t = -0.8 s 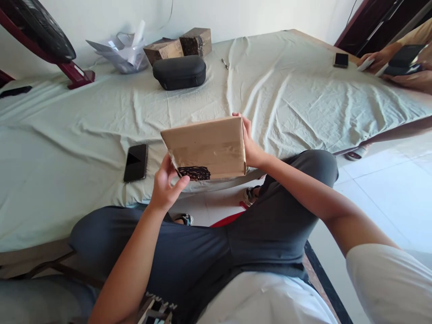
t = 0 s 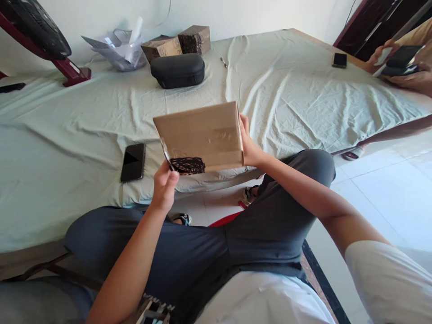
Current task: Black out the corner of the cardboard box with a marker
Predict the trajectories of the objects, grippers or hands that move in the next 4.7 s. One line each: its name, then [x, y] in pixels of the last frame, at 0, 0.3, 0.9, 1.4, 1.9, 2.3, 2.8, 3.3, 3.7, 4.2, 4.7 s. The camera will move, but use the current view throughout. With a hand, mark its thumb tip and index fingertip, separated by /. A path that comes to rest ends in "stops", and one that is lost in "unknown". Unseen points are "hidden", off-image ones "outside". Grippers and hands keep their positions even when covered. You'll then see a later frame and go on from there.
cardboard box with blackened corner: [200, 139] [197, 137] [194, 138] [192, 140] [192, 140] [192, 139] [188, 142] [191, 148] [187, 137] [174, 137] [181, 141]
black marker: hidden [244, 144] [244, 144] [244, 144] [244, 140] [243, 137] [248, 118] hidden [217, 131] [215, 181] [198, 177]
left hand: [177, 173]/[185, 157] [184, 176]/[178, 148] [194, 171]/[180, 149] [196, 173]/[182, 148] [198, 172]/[191, 161] [198, 172]/[189, 154] [187, 165]/[175, 145] [191, 167]/[176, 149] [202, 175]/[154, 138] [192, 167]/[137, 139] [194, 169]/[152, 142]
right hand: [217, 166]/[225, 109] [218, 170]/[213, 125] [218, 164]/[214, 121] [226, 138]/[228, 121] [228, 136]/[227, 137] [232, 138]/[231, 125] [243, 124]/[243, 119] [189, 116]/[195, 118] [200, 128]/[206, 135] [198, 165]/[193, 168] [185, 166]/[187, 166]

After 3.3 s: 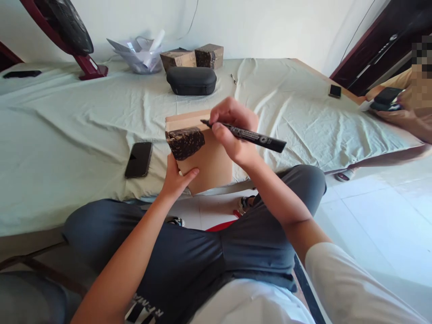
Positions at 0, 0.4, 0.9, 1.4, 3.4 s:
cardboard box with blackened corner: [198, 151] [198, 140] [186, 139] [192, 144] hidden
black marker: hidden [256, 140] [240, 178] [224, 174] [252, 141]
left hand: [197, 168]/[184, 151] [207, 178]/[168, 138] [199, 169]/[153, 137] [201, 171]/[166, 142] unknown
right hand: [213, 124]/[215, 126] [219, 135]/[222, 141] [216, 166]/[208, 168] [200, 166]/[200, 167] [246, 133]/[248, 127]

